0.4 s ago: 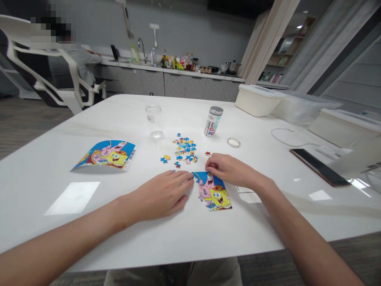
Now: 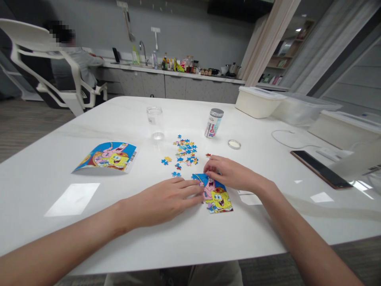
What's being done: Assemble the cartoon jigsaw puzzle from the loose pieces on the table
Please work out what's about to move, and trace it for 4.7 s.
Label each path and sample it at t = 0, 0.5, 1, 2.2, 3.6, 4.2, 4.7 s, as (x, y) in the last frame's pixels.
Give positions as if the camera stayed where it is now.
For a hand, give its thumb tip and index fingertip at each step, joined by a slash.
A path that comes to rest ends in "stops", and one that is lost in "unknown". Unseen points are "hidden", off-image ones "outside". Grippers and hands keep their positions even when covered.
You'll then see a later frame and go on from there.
left hand: (188, 202)/(202, 201) (186, 200)/(202, 196) (188, 196)/(197, 187) (204, 232)/(220, 211) (174, 165)/(171, 164) (174, 163)/(178, 164) (178, 157)/(181, 158)
right hand: (208, 174)/(206, 177) (213, 171)/(205, 175) (214, 171)/(204, 176) (206, 164)/(208, 174) (213, 158)/(211, 157) (203, 164)/(197, 161) (204, 166)/(197, 162)

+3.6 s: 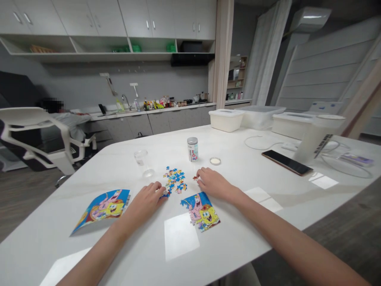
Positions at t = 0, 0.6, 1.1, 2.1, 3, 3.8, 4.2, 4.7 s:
left hand: (166, 197)/(164, 196) (166, 195)/(170, 194) (169, 187)/(172, 188) (176, 188)/(172, 183) (173, 185)/(171, 183) (170, 185)/(173, 185) stops
right hand: (199, 180)/(198, 179) (191, 188)/(186, 186) (193, 190)/(186, 188) (188, 188)/(184, 190) (183, 182)/(181, 183) (186, 185)/(184, 186) (187, 183)/(185, 186) (187, 186)/(184, 186)

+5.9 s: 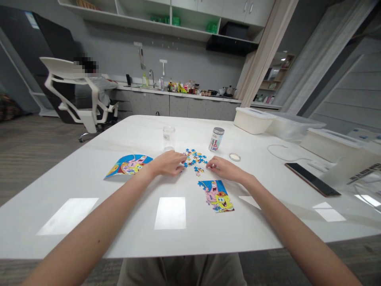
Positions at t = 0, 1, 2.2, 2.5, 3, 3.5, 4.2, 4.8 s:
left hand: (183, 167)/(182, 165) (192, 169)/(190, 168) (193, 172)/(191, 171) stops

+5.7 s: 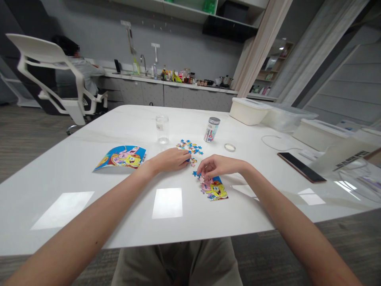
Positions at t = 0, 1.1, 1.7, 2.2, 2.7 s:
dark red puzzle piece: (201, 176) (203, 180) (204, 185) (204, 191) (201, 199)
right hand: (204, 180)/(199, 177) (203, 179)/(203, 179) (204, 183)/(202, 184) (204, 189)/(202, 188) (201, 195)/(197, 193)

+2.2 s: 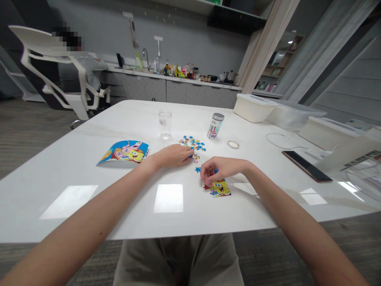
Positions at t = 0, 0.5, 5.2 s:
dark red puzzle piece: (207, 188) (202, 194) (202, 194)
right hand: (207, 185)/(204, 184) (203, 192)/(200, 189) (215, 135)/(209, 153)

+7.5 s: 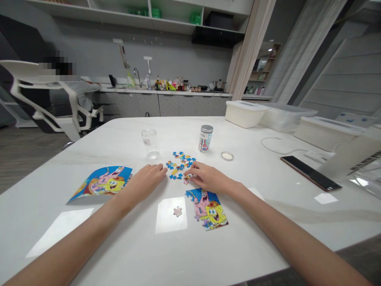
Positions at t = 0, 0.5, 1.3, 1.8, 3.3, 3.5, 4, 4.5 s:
pink and yellow puzzle piece: (186, 181) (188, 181) (193, 191) hidden (200, 221) (201, 224) stops
left hand: (161, 174)/(161, 178) (155, 179)/(153, 184) (180, 194)/(182, 195) (183, 200)/(197, 201) (188, 246)/(201, 239) (186, 246)/(198, 238) (187, 243)/(194, 240) (185, 246)/(198, 237)
right hand: (191, 179)/(185, 178) (189, 185)/(188, 184) (193, 200)/(192, 187) (193, 201)/(189, 200) (202, 221)/(199, 222) (202, 223)/(200, 221) (201, 220)/(201, 221) (202, 223)/(200, 222)

